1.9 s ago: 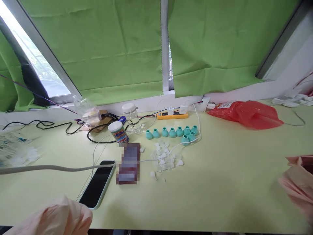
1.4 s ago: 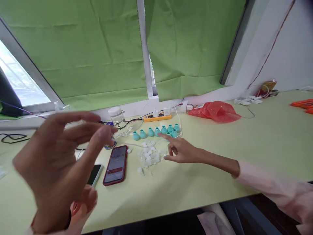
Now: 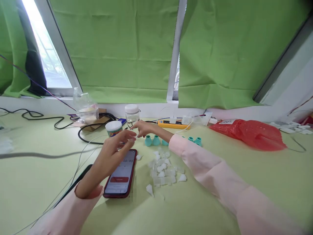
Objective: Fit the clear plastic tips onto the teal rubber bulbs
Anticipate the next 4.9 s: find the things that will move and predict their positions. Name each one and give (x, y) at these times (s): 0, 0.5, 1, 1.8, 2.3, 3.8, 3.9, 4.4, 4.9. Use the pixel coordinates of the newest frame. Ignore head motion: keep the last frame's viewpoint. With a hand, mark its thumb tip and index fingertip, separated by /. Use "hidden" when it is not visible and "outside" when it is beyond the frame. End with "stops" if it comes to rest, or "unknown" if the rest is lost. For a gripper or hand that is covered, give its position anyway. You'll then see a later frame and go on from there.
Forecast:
clear plastic connector: hidden hidden hidden (176, 189) (181, 182) (182, 180) stops
long white cable: (133, 128) (143, 152) stops
left hand: (136, 140)/(138, 138) (161, 165)/(162, 159) (169, 167)/(170, 164) (167, 186)/(168, 183) (169, 201)/(169, 193) (177, 184)/(184, 176) (178, 187)/(184, 175) (178, 187)/(182, 177) (176, 189)/(182, 177)
right hand: (139, 135)/(133, 128) (167, 156)/(165, 153) (181, 180)/(178, 175) (177, 196)/(171, 186) (178, 186)/(175, 179) (179, 185)/(178, 179) (179, 184)/(179, 178) (180, 185)/(178, 177) (179, 187)/(179, 179)

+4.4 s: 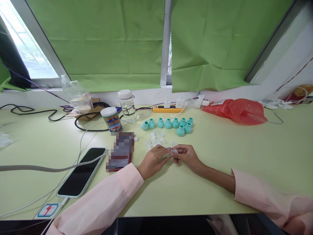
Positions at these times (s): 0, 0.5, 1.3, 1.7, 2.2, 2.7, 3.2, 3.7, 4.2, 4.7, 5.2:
teal rubber bulb: (181, 131) (181, 131) (181, 131) (181, 131) (181, 133) (177, 149) (179, 154) (180, 155) (179, 156) (179, 155) (181, 154)
clear plastic connector: (174, 152) (174, 153) (164, 152) (165, 150) (163, 148) (165, 149) (168, 151) (169, 153) (169, 155) (169, 154) (174, 149)
left hand: (170, 159)/(174, 151) (168, 160)/(173, 150) (167, 151)/(168, 150) (164, 148)/(166, 149) (166, 152)/(165, 147) (165, 151)/(165, 146) (169, 154)/(167, 150) (172, 158)/(172, 154) (172, 159)/(172, 155) (167, 156)/(168, 142) (158, 151)/(161, 145)
right hand: (171, 157)/(171, 151) (171, 158)/(171, 152) (178, 144)/(182, 130) (180, 134)/(183, 127) (180, 136)/(182, 131) (175, 154)/(170, 146) (175, 156)/(172, 149) (174, 158)/(172, 152) (171, 162)/(171, 155) (170, 161)/(170, 153) (173, 154)/(174, 156)

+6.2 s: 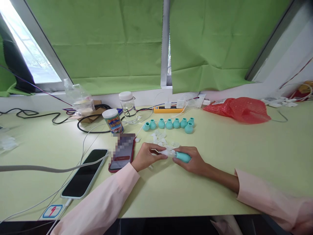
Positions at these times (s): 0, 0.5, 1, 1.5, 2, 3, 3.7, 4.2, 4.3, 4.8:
teal rubber bulb: (183, 157) (182, 160) (183, 158) (184, 158) (184, 158) (184, 163) (192, 138) (201, 131) stops
clear plastic connector: (173, 153) (171, 157) (172, 157) (173, 156) (174, 157) (172, 160) (189, 132) (205, 124) stops
translucent plastic tip: (165, 152) (164, 158) (166, 158) (166, 156) (167, 158) (166, 160) (185, 130) (207, 120) stops
left hand: (168, 157)/(167, 150) (167, 162)/(166, 160) (168, 164)/(166, 162) (168, 161)/(166, 157) (168, 162)/(169, 158) (169, 166)/(169, 162) (152, 138)/(153, 133) (144, 151)/(148, 149) (145, 152)/(148, 151) (147, 148)/(146, 148)
right hand: (174, 159)/(172, 153) (174, 163)/(171, 159) (175, 164)/(171, 159) (173, 161)/(172, 157) (174, 162)/(176, 165) (172, 164)/(178, 168) (188, 137)/(187, 133) (202, 125)/(206, 124) (202, 125)/(206, 122) (173, 149)/(169, 143)

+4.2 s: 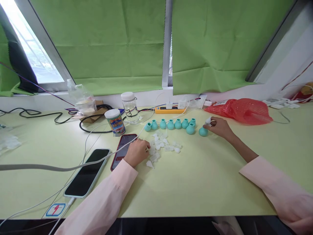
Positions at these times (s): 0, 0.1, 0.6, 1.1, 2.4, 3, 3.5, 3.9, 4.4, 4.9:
clear plastic connector: hidden hidden hidden hidden (160, 144) (166, 145) (166, 148) (167, 149) (167, 151) (164, 149)
left hand: (146, 151)/(150, 150) (146, 152)/(149, 151) (148, 148)/(148, 148) (155, 150)/(156, 150) (154, 147)/(154, 146) (160, 146)/(161, 144) (165, 150)/(165, 148) (165, 149)/(168, 147) (164, 153)/(166, 148) (162, 150)/(164, 140)
right hand: (204, 126)/(207, 124) (204, 126)/(208, 123) (175, 149)/(171, 143) (164, 150)/(164, 148) (165, 145)/(157, 143) (170, 143)/(166, 140) (169, 148)/(166, 147) (169, 147)/(167, 148) stops

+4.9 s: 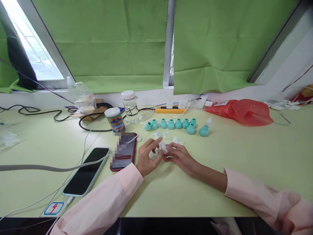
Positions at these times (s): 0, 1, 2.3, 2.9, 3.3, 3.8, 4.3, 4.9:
teal rubber bulb: (186, 123) (186, 123) (186, 125) (167, 154) (168, 154) (176, 155) stops
clear plastic connector: (164, 149) (155, 141) (160, 144) (157, 141) (159, 143) (167, 150) stops
left hand: (162, 150)/(164, 140) (160, 143)/(159, 139) (165, 150)/(166, 142) (163, 145)/(158, 140) (163, 144)/(165, 140) (167, 149)/(166, 149) (170, 154)/(169, 149) (170, 153)/(171, 145)
right hand: (168, 148)/(168, 150) (181, 136)/(180, 136) (187, 126)/(185, 123) (170, 156)/(165, 147) (169, 159)/(165, 147) (174, 158)/(170, 152) (173, 157)/(169, 154) (168, 160)/(169, 157)

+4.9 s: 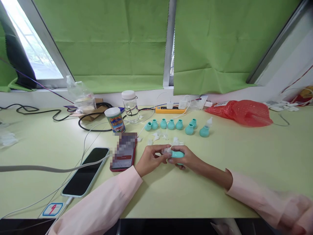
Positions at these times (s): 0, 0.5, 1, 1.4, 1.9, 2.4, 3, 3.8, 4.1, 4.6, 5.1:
teal rubber bulb: (178, 155) (180, 153) (180, 155) (180, 156) (179, 157) (179, 157) (181, 160) (196, 134) (197, 135) (197, 136) (200, 134)
clear plastic connector: (168, 152) (174, 147) (172, 151) (170, 151) (170, 151) (170, 151) (171, 155) (196, 126) (199, 128) (201, 130) (203, 128)
translucent plastic tip: hidden hidden (160, 148) (163, 145) (164, 147) (164, 147) (166, 152) (194, 121) (200, 124) (203, 126) (204, 124)
left hand: (171, 154)/(171, 145) (162, 158)/(159, 151) (161, 147)/(160, 145) (166, 147)/(164, 146) (163, 146)/(164, 144) (164, 146)/(164, 144) (166, 150)/(170, 151) (156, 146)/(158, 142) (155, 148)/(157, 145) (155, 151)/(155, 150) (155, 150)/(155, 152)
right hand: (169, 160)/(170, 157) (173, 152)/(173, 152) (171, 157)/(172, 155) (171, 157)/(171, 157) (170, 157)/(171, 158) (170, 157)/(171, 157) (171, 160)/(176, 165) (193, 130)/(195, 127) (196, 132)/(199, 124) (197, 128)/(198, 121) (184, 142)/(179, 139)

